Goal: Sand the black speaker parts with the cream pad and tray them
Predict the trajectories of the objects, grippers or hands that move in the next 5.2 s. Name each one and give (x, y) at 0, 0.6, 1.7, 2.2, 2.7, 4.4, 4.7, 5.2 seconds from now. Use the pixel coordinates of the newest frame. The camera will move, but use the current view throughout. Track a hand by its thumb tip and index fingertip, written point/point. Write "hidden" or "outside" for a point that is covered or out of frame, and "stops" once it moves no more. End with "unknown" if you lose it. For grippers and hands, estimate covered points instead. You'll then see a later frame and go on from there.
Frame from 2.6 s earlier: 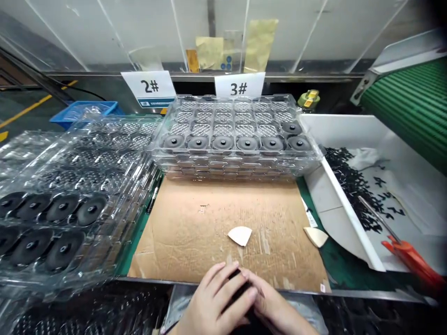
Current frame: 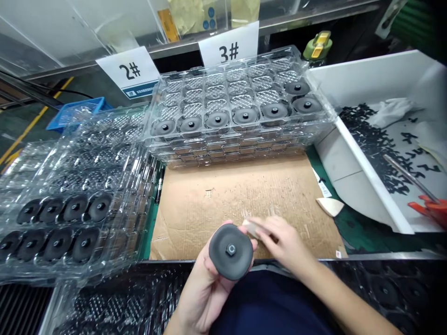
black rounded speaker part: (230, 250) (219, 260) (235, 281) (226, 266) (217, 252) hidden (217, 262) (217, 258)
cream wedge sanding pad: (256, 228) (221, 279) (219, 267) (234, 253) (222, 236) (228, 211) (249, 241) (223, 247)
left hand: (210, 259)/(227, 227) (214, 266)/(220, 229) (214, 277)/(231, 240) unknown
right hand: (259, 232)/(247, 223) (243, 286)/(215, 272) (263, 269)/(235, 263) (246, 268)/(222, 270) (246, 254)/(220, 244) (243, 227)/(221, 223) (252, 237)/(238, 236) (252, 256)/(219, 249)

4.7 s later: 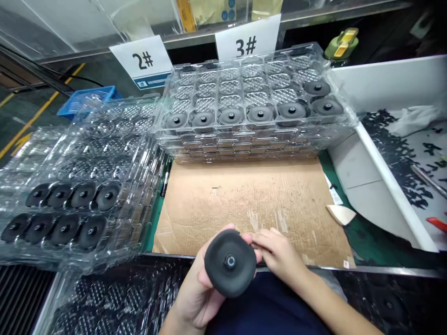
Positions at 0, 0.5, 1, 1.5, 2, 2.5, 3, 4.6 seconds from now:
black rounded speaker part: (230, 262) (228, 258) (222, 243) (220, 249) (221, 264) (239, 258) (239, 259) (230, 244)
cream wedge sanding pad: (256, 242) (236, 247) (253, 235) (268, 240) (214, 232) (226, 232) (267, 220) (206, 257)
left hand: (208, 278)/(228, 230) (217, 267)/(224, 229) (224, 263)/(211, 221) (223, 275)/(207, 225) (223, 255)/(221, 227) (223, 260)/(235, 226) (219, 265)/(238, 228) (217, 267)/(223, 229)
right hand: (260, 239)/(246, 236) (270, 260)/(236, 250) (258, 234)/(249, 223) (272, 246)/(260, 228) (235, 266)/(212, 243) (266, 232)/(237, 231) (274, 228)/(262, 212) (248, 295)/(218, 268)

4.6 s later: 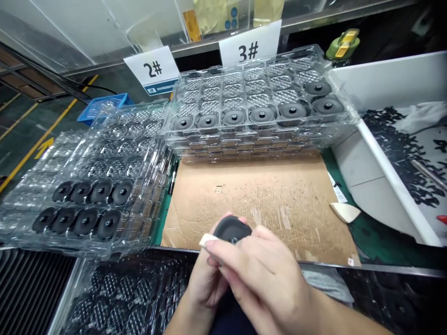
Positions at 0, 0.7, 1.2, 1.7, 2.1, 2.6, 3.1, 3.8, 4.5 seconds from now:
black rounded speaker part: (232, 234) (233, 242) (234, 249) (235, 240) (226, 262) (239, 284) (250, 285) (260, 283) (255, 270)
cream wedge sanding pad: (210, 243) (220, 278) (248, 206) (246, 212) stops
right hand: (246, 272)/(220, 247) (252, 290)/(219, 289) (253, 203)/(242, 197) (257, 224)/(247, 215) (239, 271)/(229, 258) (255, 301)/(247, 282) (268, 301)/(265, 291) (278, 302)/(278, 297) (278, 278)/(277, 281)

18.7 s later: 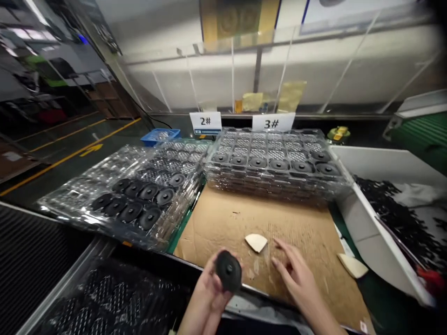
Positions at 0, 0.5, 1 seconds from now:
black rounded speaker part: (228, 270) (219, 249) (227, 256)
cream wedge sanding pad: (256, 242) (246, 245) (225, 230)
left hand: (219, 278)/(232, 253) (208, 249)/(217, 236) (225, 251)/(229, 236)
right hand: (273, 260)/(269, 244) (247, 249)/(244, 241) (231, 249)/(220, 237)

